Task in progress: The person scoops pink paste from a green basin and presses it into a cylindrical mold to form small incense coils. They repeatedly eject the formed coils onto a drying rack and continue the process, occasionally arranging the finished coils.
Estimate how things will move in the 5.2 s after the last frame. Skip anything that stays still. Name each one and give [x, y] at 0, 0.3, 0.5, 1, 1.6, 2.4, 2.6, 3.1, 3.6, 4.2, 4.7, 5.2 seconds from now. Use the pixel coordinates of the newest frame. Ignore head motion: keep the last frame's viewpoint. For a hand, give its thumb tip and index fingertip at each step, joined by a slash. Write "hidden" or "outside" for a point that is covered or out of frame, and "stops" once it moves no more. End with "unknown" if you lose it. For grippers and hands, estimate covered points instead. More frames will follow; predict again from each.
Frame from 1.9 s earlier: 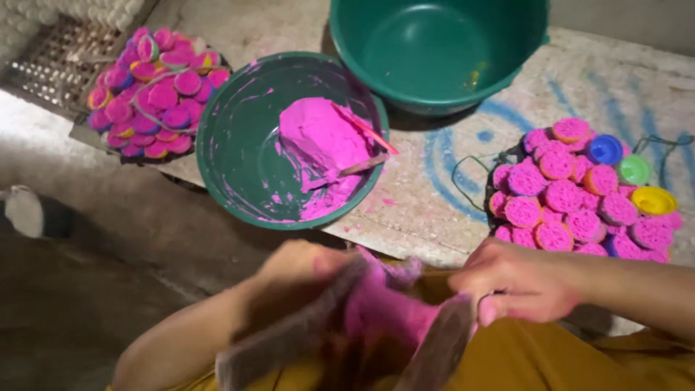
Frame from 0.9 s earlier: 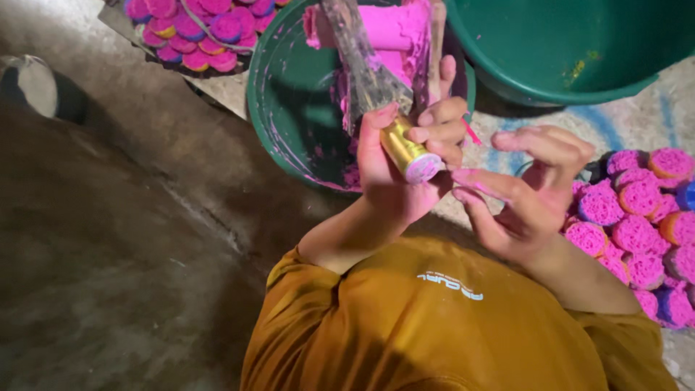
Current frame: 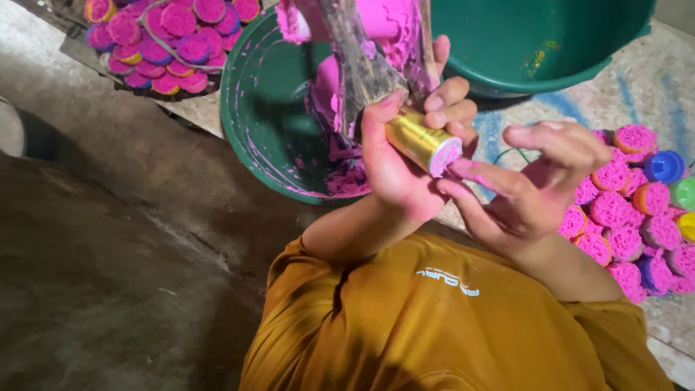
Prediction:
wooden press with brass barrel: [382, 106] [381, 100] [383, 96] [396, 100] [334, 94] [284, 190] [281, 203] [281, 207] [268, 212] [275, 200] [278, 184] [280, 183]
wooden-handled press plunger: [386, 20] [376, 16] [376, 10] [392, 7] [321, 14] [257, 121] [254, 139] [255, 145] [239, 156] [249, 140] [258, 119] [263, 119]
red plastic spatula: [440, 109] [440, 109] [440, 109] [440, 109] [440, 109] [440, 109] [440, 109] [378, 108] [335, 141] [355, 158] [331, 156] [319, 158]
left hand: [391, 96]/[442, 53] [388, 95]/[436, 52] [390, 91]/[439, 47] [403, 98]/[453, 49] [349, 99]/[381, 43] [302, 168]/[303, 165] [301, 174]/[303, 171] [299, 182]/[299, 179] [295, 179]/[295, 175] [296, 174]/[295, 169] [298, 162]/[297, 155] [300, 158]/[298, 150]
right hand: [443, 187]/[462, 172] [480, 175]/[491, 172] [482, 177]/[494, 165] [456, 183]/[482, 177] [514, 154]/[529, 150] [401, 118]/[405, 113] [416, 140]/[425, 120] [456, 100]/[422, 107] [385, 145]/[363, 155] [406, 158]/[388, 167] [361, 170]/[365, 173] [354, 168]/[358, 167]

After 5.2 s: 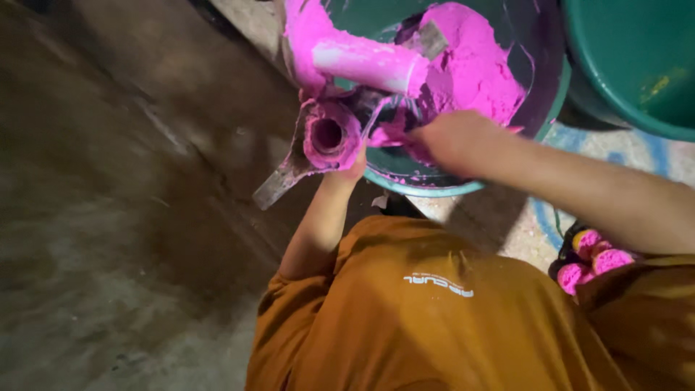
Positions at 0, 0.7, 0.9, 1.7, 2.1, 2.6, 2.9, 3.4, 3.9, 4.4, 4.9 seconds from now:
wooden press with brass barrel: [329, 136] [325, 119] [310, 100] [385, 90] [400, 70] [294, 22] [330, 45] [416, 72] [440, 29] [449, 2] [431, 83]
wooden-handled press plunger: [331, 54] [326, 34] [303, 9] outside outside outside outside outside outside outside outside
red plastic spatula: [404, 136] [430, 95] [460, 83] [607, 97] [588, 94] [555, 106] [619, 104] stops
flat wooden scraper stick: [502, 175] [502, 175] [502, 175] [502, 175] [502, 175] [502, 175] [485, 158] [624, 82] [488, 145] [481, 121] [571, 138]
left hand: [360, 115]/[359, 104] [359, 112]/[357, 99] [344, 103]/[346, 92] [407, 85]/[377, 11] [444, 79]/[437, 56] [343, 17]/[331, 7] [366, 53]/[370, 51] [474, 31]/outside [471, 42]/outside outside [466, 49]/outside
right hand: [434, 155]/[435, 153] [434, 128]/[445, 122] [471, 116]/[475, 104] [669, 91]/[655, 65] [565, 95]/[560, 1] [538, 124]/[537, 62] [498, 165]/[509, 144] [649, 158]/[645, 136] [513, 173]/[515, 140] [501, 161]/[498, 127] [595, 153]/[581, 149]

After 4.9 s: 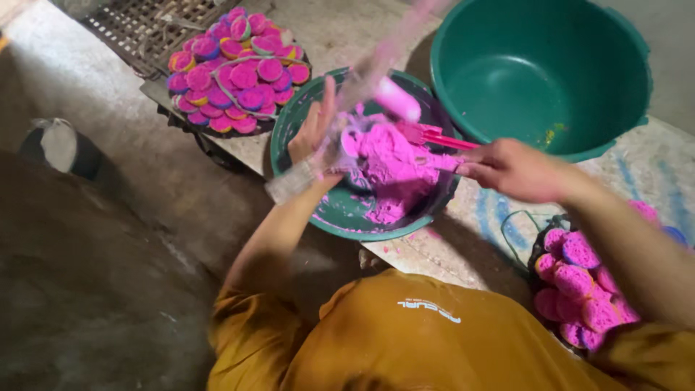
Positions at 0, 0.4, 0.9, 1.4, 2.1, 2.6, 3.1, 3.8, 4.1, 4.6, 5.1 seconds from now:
wooden press with brass barrel: [342, 150] [347, 169] [352, 182] [347, 175] [348, 173] [327, 153] [326, 143] [326, 133] [312, 169] [338, 136] [383, 133]
wooden-handled press plunger: [380, 81] [405, 130] [406, 137] [392, 127] [389, 125] [357, 104] [348, 76] [358, 75] [376, 123] [366, 57] [414, 48]
flat wooden scraper stick: [426, 161] [395, 185] [389, 193] [391, 183] [401, 181] [393, 166] [388, 159] [444, 115] [450, 80] [443, 95] [416, 112]
left hand: [358, 128]/[330, 81] [368, 164]/[369, 134] [372, 165]/[374, 135] [364, 151]/[358, 117] [379, 172]/[367, 132] [352, 141]/[324, 104] [357, 121]/[316, 75] [337, 160]/[336, 131] [320, 207]/[330, 192] [359, 167]/[364, 134] [408, 163]/[405, 140]
right hand: [454, 171]/[454, 174] [443, 197]/[427, 175] [422, 201]/[415, 187] [423, 196]/[415, 180] [460, 201]/[453, 182] [471, 192]/[447, 173] [424, 190]/[414, 175] [463, 149]/[452, 139] [504, 97]/[489, 71] [460, 121]/[452, 103] [443, 139]/[437, 119]

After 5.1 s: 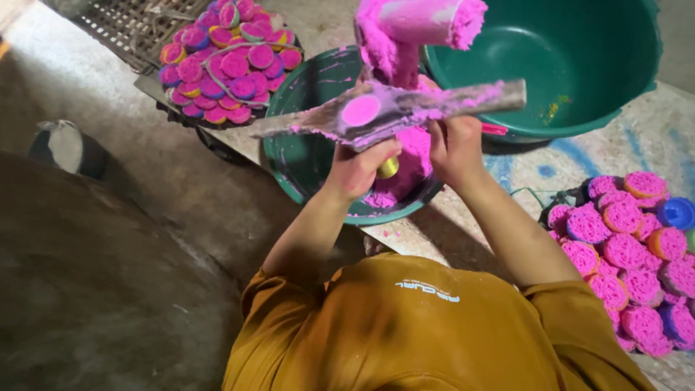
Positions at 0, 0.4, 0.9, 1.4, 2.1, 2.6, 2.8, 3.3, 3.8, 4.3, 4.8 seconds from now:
wooden press with brass barrel: [369, 115] [322, 109] [442, 207] outside outside outside outside stops
wooden-handled press plunger: [400, 24] [343, 30] [537, 142] outside outside outside outside stops
flat wooden scraper stick: [407, 92] [389, 105] [422, 156] stops
round wire-handled rack of filled molds: [628, 255] [628, 255] [628, 255] [628, 255] [628, 255] [628, 255] [628, 255] [628, 255] [671, 270] [673, 259] [667, 271]
yellow mold cup with pink paste: [645, 187] [645, 187] [645, 187] [645, 187] [645, 187] [645, 187] [645, 187] [645, 187] [645, 187] outside outside
left hand: [397, 145]/[394, 121] [347, 138]/[340, 117] [452, 238]/[481, 227] outside outside [532, 228]/[513, 213] [538, 227]/[514, 215] [533, 217]/[542, 216] [582, 191]/[589, 187] [652, 136]/[661, 132] outside
right hand: [433, 118]/[426, 97] [415, 130]/[404, 112] [641, 170]/[618, 86] outside outside outside outside outside outside outside outside

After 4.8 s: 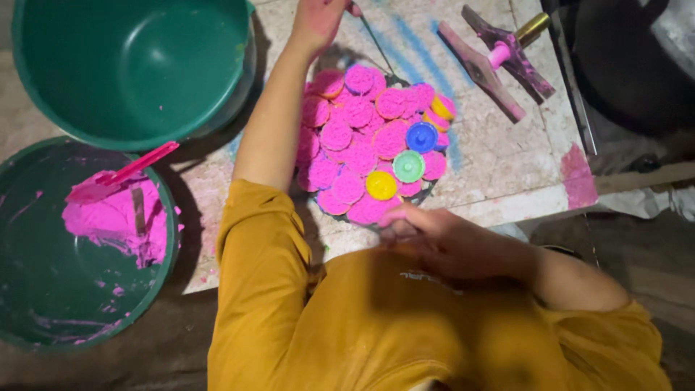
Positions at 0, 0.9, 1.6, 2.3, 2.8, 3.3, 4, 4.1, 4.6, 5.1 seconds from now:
yellow mold cup with pink paste: [441, 108] [453, 114] [481, 94] [471, 124] [463, 118] [385, 115] [361, 129] stops
left hand: outside/[353, 11] [451, 138]/[446, 92] [445, 129]/[446, 107] [428, 100]/[422, 77] [355, 159]/[349, 137] [342, 166]/[332, 143] [315, 174]/[306, 154] [321, 170]/[312, 150] [329, 180]/[320, 159] [385, 207]/[383, 191]
right hand: [406, 251]/[393, 234] [458, 133]/[453, 98] [484, 116]/[487, 72] [477, 142]/[475, 108] [461, 131]/[462, 108] [383, 138]/[380, 95] [457, 128]/[459, 125] [456, 130]/[454, 135] [455, 125]/[450, 120] [495, 112]/[549, 63]

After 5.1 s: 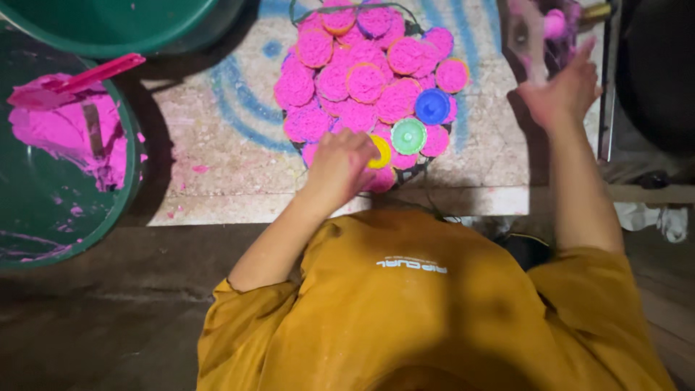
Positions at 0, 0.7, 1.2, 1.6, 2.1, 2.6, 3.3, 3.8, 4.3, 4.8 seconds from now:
wooden press with brass barrel: [571, 24] [406, 139] [428, 137] [416, 127] [421, 124] [424, 121] [443, 100] [446, 114] [449, 99] [450, 93]
wooden-handled press plunger: [534, 30] [449, 118] [461, 116] [446, 110] [449, 107] [450, 105] [484, 96] [482, 92] [470, 69] [472, 65]
left hand: [372, 177]/[373, 159] [323, 46]/[399, 30] [352, 43]/[373, 34] [346, 29]/[366, 33] [350, 24]/[373, 29] [345, 9]/[372, 24] [396, 97]/[405, 80] [374, 1]/[423, 6] outside/[393, 10] outside/[398, 11]
right hand: [517, 88]/[596, 40] [495, 194]/[449, 183] [508, 143]/[480, 171] [478, 140]/[470, 164] [476, 132]/[478, 162] [471, 132]/[471, 158] [509, 134]/[482, 145] [517, 106]/[485, 147] [500, 82]/[511, 132] [505, 83]/[513, 129]

